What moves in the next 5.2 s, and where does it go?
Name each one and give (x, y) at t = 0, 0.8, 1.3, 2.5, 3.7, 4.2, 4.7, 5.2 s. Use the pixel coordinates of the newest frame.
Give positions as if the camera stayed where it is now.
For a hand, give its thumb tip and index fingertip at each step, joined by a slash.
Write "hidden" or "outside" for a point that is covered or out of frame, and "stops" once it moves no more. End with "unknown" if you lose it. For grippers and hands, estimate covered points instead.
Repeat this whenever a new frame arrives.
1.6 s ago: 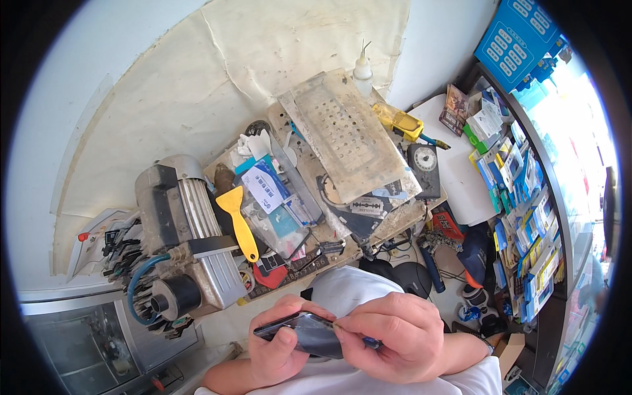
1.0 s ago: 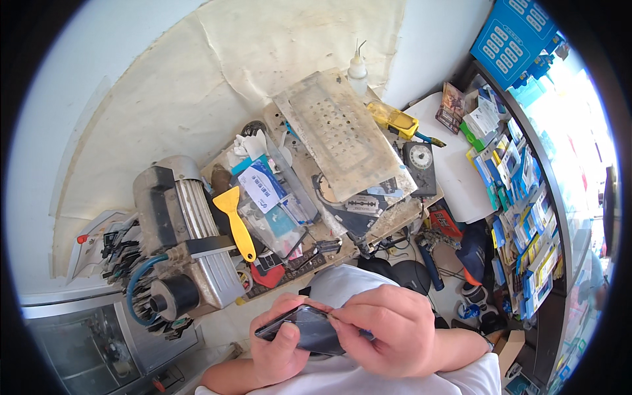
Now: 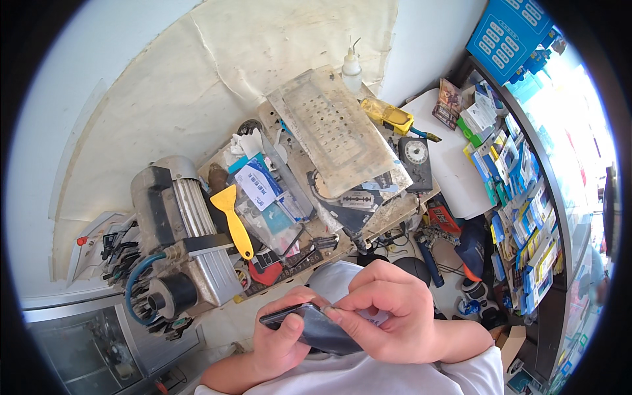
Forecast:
dark blue smartphone with cracked back: (315, 329) (323, 333) (323, 335) (312, 334) (304, 336) (304, 336) (311, 336) (313, 342)
blue and white plastic pry card: (373, 317) (378, 317) (366, 336) (343, 326) (334, 331) (336, 330) (338, 320) (352, 339)
left hand: (290, 326)/(305, 297) (309, 331)/(316, 302) (309, 314)/(323, 283) (296, 304)/(293, 289) (291, 316)/(287, 327) (289, 317)/(287, 329) (294, 305)/(297, 305) (311, 310)/(310, 316)
right hand: (336, 316)/(343, 313) (336, 316)/(343, 311) (337, 312)/(338, 296) (338, 334)/(350, 333) (331, 336)/(347, 338) (329, 335)/(346, 338) (328, 337)/(336, 324) (345, 307)/(346, 304)

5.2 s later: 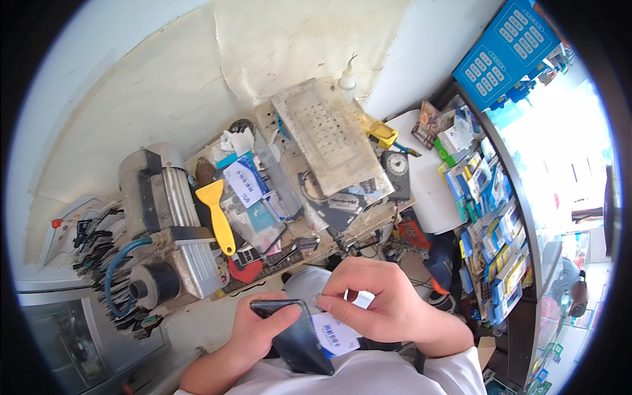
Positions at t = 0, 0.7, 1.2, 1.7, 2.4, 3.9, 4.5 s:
dark blue smartphone with cracked back: (296, 338) (294, 330) (299, 328) (304, 330) (306, 330) (309, 327) (314, 330)
blue and white plastic pry card: (335, 335) (338, 321) (343, 319) (353, 312) (356, 313) (361, 302) (367, 302)
left hand: (295, 306)/(293, 312) (232, 283)/(295, 275) (242, 279)/(307, 287) (249, 282)/(317, 293) (252, 287)/(319, 295) (268, 274)/(348, 318) (278, 271)/(351, 320)
right hand: (331, 300)/(332, 297) (365, 247)/(367, 232) (332, 306)/(334, 309) (339, 299)/(342, 303) (343, 302)/(345, 306) (343, 290)/(360, 292) (342, 293)/(363, 294)

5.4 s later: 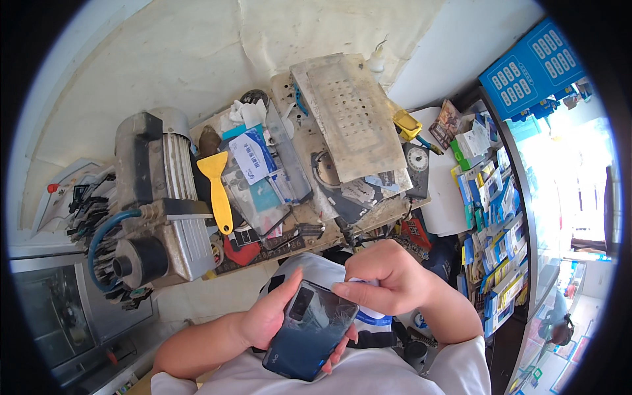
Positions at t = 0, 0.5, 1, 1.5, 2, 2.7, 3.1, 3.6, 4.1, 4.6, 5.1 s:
dark blue smartphone with cracked back: (309, 332) (309, 333) (312, 337) (313, 338) (318, 337) (319, 337) (318, 336) (315, 336) (316, 337) (312, 338) (316, 343)
blue and white plastic pry card: (370, 306) (371, 307) (373, 311) (378, 309) (377, 305) (371, 297) (366, 293) (367, 295) (367, 294) (382, 307) (376, 304)
left hand: (288, 259)/(355, 325) (292, 261)/(356, 329) (296, 273)/(358, 334) (298, 272)/(358, 338) (306, 269)/(363, 338) (305, 269)/(362, 335) (305, 268)/(361, 334) (304, 269)/(361, 329) (304, 271)/(360, 332) (297, 271)/(355, 342) (306, 277)/(355, 346)
right hand: (339, 290)/(373, 290) (342, 290)/(367, 295) (348, 308)/(378, 303) (358, 310)/(368, 309) (354, 306)/(365, 305) (346, 300)/(359, 300) (343, 295)/(354, 296) (343, 294)/(355, 296) (342, 296)/(356, 297) (361, 308)/(370, 305) (352, 310)/(364, 309)

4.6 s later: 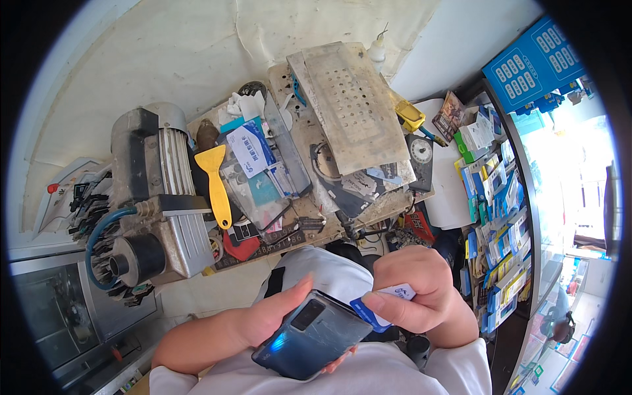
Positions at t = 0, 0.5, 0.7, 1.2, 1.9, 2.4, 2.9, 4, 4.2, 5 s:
dark blue smartphone with cracked back: (312, 336) (316, 340) (316, 341) (318, 342) (304, 314) (298, 314) (303, 326) (294, 337) (296, 338) (285, 303)
blue and white plastic pry card: (383, 305) (377, 301) (376, 300) (375, 299) (346, 258) (335, 239) (350, 265) (343, 282) (346, 283) (315, 253)
small squeeze bottle with needle tip: (376, 54) (376, 54) (376, 54) (376, 54) (376, 54) (392, 41) (352, 294) (285, 333) (293, 334) (418, 42)
left hand: (297, 267)/(356, 340) (305, 273)/(356, 343) (307, 273)/(358, 345) (313, 272)/(361, 345) (278, 242)/(354, 291) (260, 237)/(349, 279) (250, 260)/(348, 283) (250, 269)/(339, 297) (254, 269)/(343, 302) (243, 244)/(324, 280)
right hand: (361, 306)/(371, 303) (352, 308)/(364, 307) (351, 308)/(363, 308) (349, 302)/(364, 305) (422, 168)/(420, 151) (390, 60)/(390, 39) (411, 334)/(417, 236) (379, 355)/(352, 288) (383, 353)/(356, 287) (407, 65)/(421, 43)

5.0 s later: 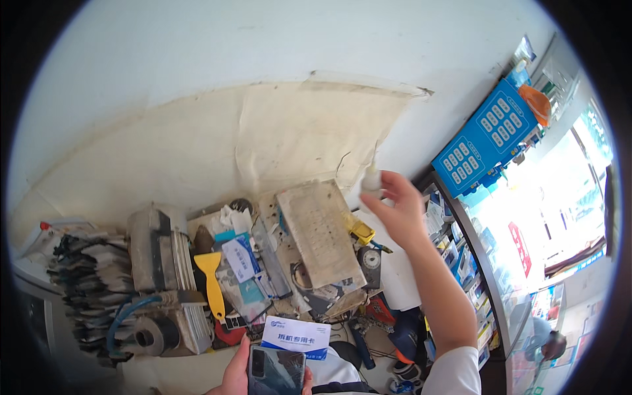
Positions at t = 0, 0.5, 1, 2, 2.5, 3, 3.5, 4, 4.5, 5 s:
dark blue smartphone with cracked back: (276, 372) (285, 382) (297, 392) (298, 392) (299, 393) (289, 386) (268, 337) (277, 338) stops
blue and white plastic pry card: (296, 338) (311, 334) (326, 351) (317, 350) (316, 349) (349, 340) (349, 376) (351, 374) (349, 376) (348, 378)
small squeeze bottle with needle tip: (371, 182) (339, 188) stops
left hand: (240, 331)/(304, 355) (251, 330)/(319, 355) (274, 341)/(333, 372) (281, 342)/(336, 378) (275, 340)/(338, 381) (263, 332)/(327, 368) (207, 291)/(295, 304) (215, 290)/(300, 307) (214, 292)/(300, 310) (213, 293)/(305, 309)
right hand: (362, 198)/(375, 174) (366, 205)/(366, 178) (313, 359)/(318, 353) (303, 352)/(317, 354) (301, 350)/(317, 353) (341, 335)/(348, 338) (349, 365)/(335, 369) (352, 362)/(333, 364) (348, 366)/(332, 367) (347, 368)/(332, 371)

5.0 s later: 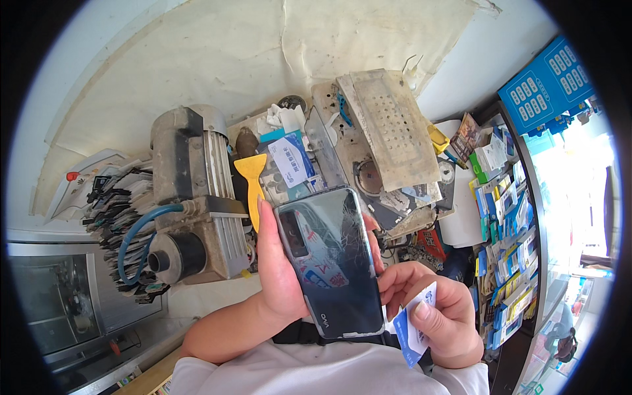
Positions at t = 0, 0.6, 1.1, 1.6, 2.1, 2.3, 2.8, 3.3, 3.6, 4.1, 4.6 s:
dark blue smartphone with cracked back: (330, 262) (302, 299) (303, 332) (313, 332) (333, 269) (331, 269) (342, 265) (349, 274) (350, 274) (354, 277) (354, 281)
blue and white plastic pry card: (415, 324) (429, 307) (357, 294) (367, 318) (401, 272) (399, 269) (460, 251) (445, 259) (449, 257) (453, 257) (455, 260)
left hand: (251, 197)/(371, 220) (242, 230)/(339, 276) (282, 253)/(354, 305) (295, 244)/(369, 283) (340, 297)/(332, 228) (346, 290)/(336, 233) (322, 265)/(332, 230) (316, 268)/(342, 236) (330, 273)/(335, 231) (328, 273)/(337, 232) (327, 274)/(339, 235)
right hand: (417, 310)/(395, 312) (419, 296)/(408, 295) (364, 315)/(351, 297) (374, 331)/(372, 312) (401, 284)/(404, 275) (399, 283)/(398, 276) (430, 277)/(439, 250) (427, 281)/(433, 265) (429, 281)/(433, 261) (433, 277)/(438, 261) (433, 279)/(439, 264)

